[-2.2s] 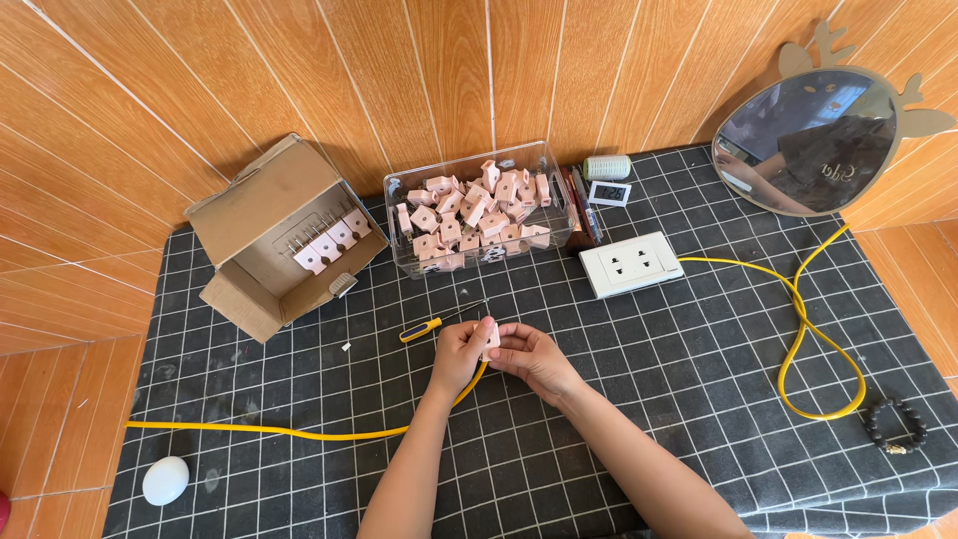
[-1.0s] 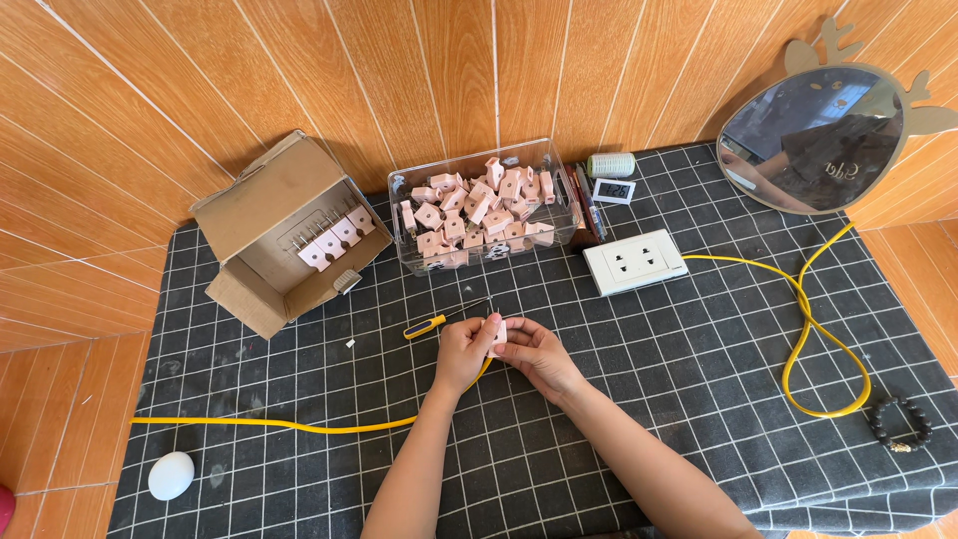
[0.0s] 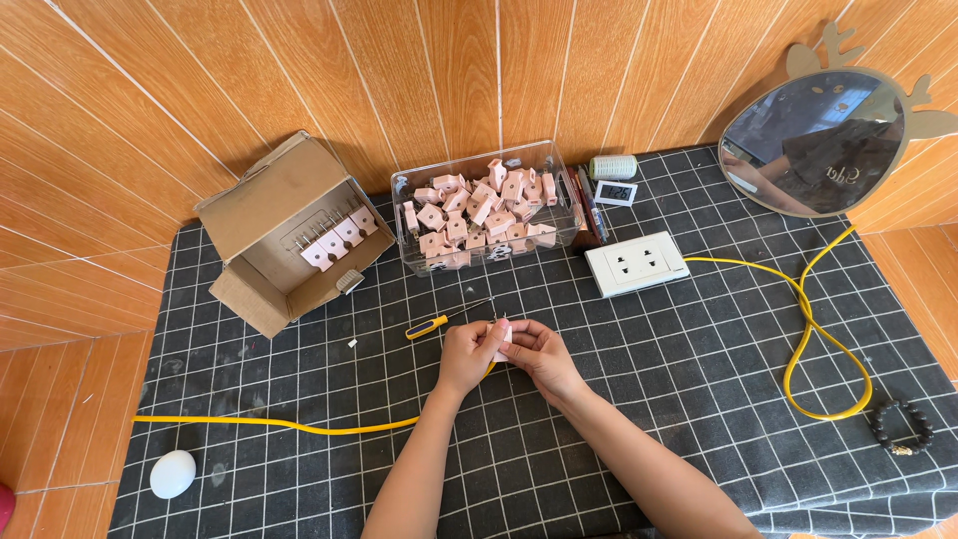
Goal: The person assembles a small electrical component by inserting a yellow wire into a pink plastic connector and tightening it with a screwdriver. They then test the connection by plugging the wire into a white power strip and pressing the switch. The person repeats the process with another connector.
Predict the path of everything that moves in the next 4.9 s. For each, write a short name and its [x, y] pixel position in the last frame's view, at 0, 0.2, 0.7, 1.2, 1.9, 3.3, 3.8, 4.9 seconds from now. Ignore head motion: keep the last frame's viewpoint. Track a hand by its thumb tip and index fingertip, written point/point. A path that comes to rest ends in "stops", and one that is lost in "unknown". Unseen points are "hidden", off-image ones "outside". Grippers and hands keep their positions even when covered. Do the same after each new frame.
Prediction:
pink plug with yellow cord: [503, 341] [503, 341] [491, 344] [495, 348] [498, 346] [503, 337] [504, 335] [549, 296]
left hand: [502, 320]/[499, 350] [500, 320]/[497, 351] [493, 315]/[489, 353] [498, 321]/[497, 356] [504, 317]/[496, 356] [500, 314]/[494, 351] [501, 314]/[492, 352] [438, 336]/[440, 304]
right hand: [497, 346]/[501, 329] [495, 345]/[501, 331] [502, 345]/[497, 323] [498, 350]/[500, 316] [499, 343]/[503, 321] [494, 344]/[497, 321] [492, 348]/[495, 324] [544, 304]/[550, 290]

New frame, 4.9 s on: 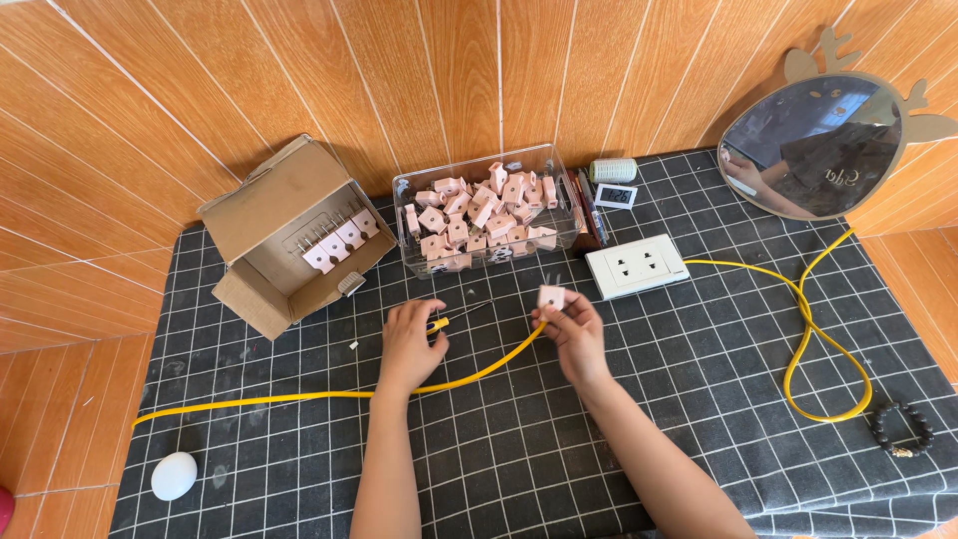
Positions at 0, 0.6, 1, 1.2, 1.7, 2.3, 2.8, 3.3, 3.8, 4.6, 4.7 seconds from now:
pink plug with yellow cord: [551, 299] [569, 286] [568, 287] [565, 288] stops
yellow-handled screwdriver: [439, 325] [465, 310] [496, 330] [502, 335] [504, 335] [506, 325] [503, 330] [502, 331] [504, 327] [500, 331] [497, 331]
left hand: [440, 339]/[442, 307] [473, 317]/[465, 304] [504, 335]/[504, 319] [510, 340]/[510, 328] [511, 339]/[510, 328] [510, 333]/[513, 322] [502, 331]/[505, 318] [504, 330]/[504, 315] [505, 331]/[509, 318] [489, 317]/[509, 331] [501, 328]/[507, 324]
right hand: [546, 307]/[552, 293] [563, 295]/[570, 277] [560, 299]/[570, 279] [557, 301]/[568, 279] stops

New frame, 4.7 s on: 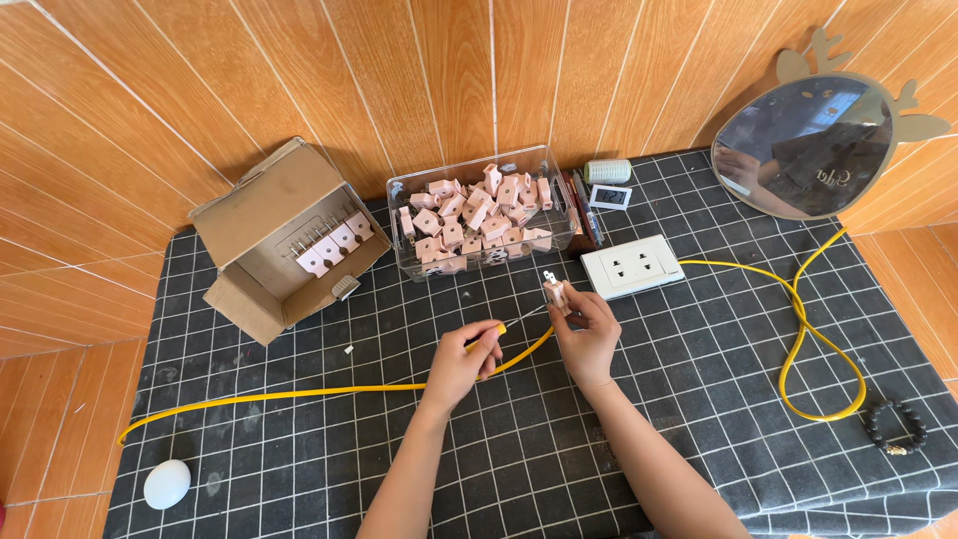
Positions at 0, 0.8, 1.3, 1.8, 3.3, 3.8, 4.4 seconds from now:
pink plug with yellow cord: [555, 293] [549, 294] [551, 295] [550, 294] [544, 315] [568, 320] [528, 348]
yellow-handled screwdriver: [494, 334] [493, 333] [498, 349] [503, 337] [441, 329] stops
left hand: [498, 331]/[503, 326] [500, 336]/[500, 322] [498, 335]/[517, 340] [512, 342]/[518, 326] [511, 347]/[519, 339] [565, 379]/[563, 360] [531, 359]/[526, 337]
right hand: [550, 307]/[566, 283] [545, 309]/[559, 286] [547, 309]/[561, 286] [547, 310]/[559, 283] [549, 313]/[540, 285] [577, 318]/[563, 315] [527, 330]/[520, 338]

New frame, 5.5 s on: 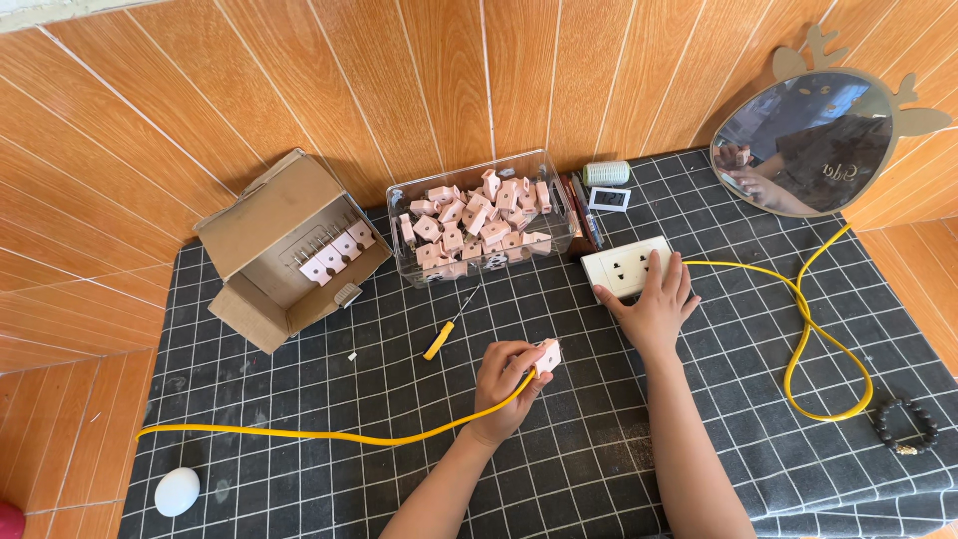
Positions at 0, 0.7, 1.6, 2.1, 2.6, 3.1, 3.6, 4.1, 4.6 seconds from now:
pink plug with yellow cord: [546, 356] [524, 340] [506, 341] [514, 338] stops
white power strip with yellow cord: [632, 268] [550, 327] [538, 341] stops
left hand: [548, 372]/[544, 350] [528, 356]/[522, 335] [511, 346]/[508, 332] [521, 342]/[518, 330] [529, 343]/[526, 331] [532, 369]/[515, 313] stops
right hand: [593, 289]/[653, 255] [539, 353]/[573, 293] [533, 368]/[553, 312] [534, 367]/[549, 310] [535, 370]/[552, 311] [538, 368]/[554, 305] [547, 365]/[548, 302] stops

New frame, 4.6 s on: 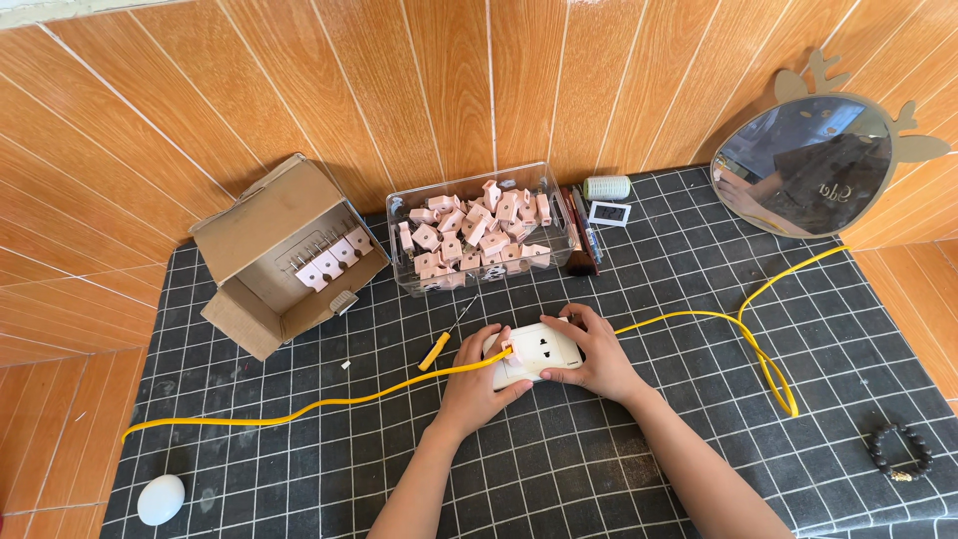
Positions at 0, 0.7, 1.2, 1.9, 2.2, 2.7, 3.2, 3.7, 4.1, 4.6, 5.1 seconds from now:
right hand: [540, 377]/[544, 316] [541, 376]/[544, 316] [540, 377]/[545, 316] [540, 378]/[557, 293] [542, 376]/[545, 316] [541, 377]/[545, 315] [539, 379]/[551, 301] [539, 379]/[553, 297] [537, 378]/[550, 303] [541, 375]/[545, 311] [541, 375]/[544, 316]

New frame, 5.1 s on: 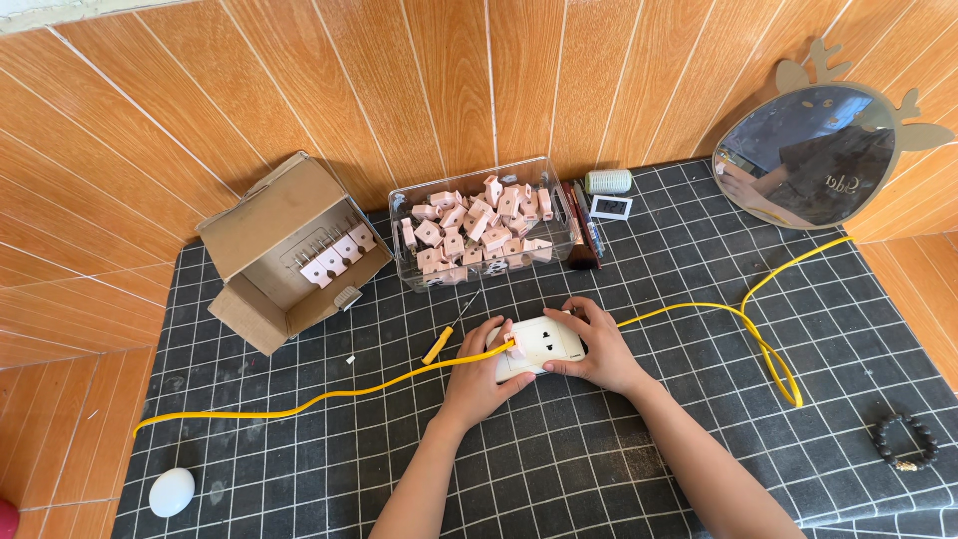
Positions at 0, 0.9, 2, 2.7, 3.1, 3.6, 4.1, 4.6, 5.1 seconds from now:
right hand: [543, 368]/[546, 310] [541, 370]/[558, 287] [543, 371]/[557, 290] [544, 371]/[552, 296] [544, 370]/[555, 291] [543, 370]/[551, 300] [543, 371]/[559, 287] [543, 369]/[548, 304] [543, 368]/[546, 312]

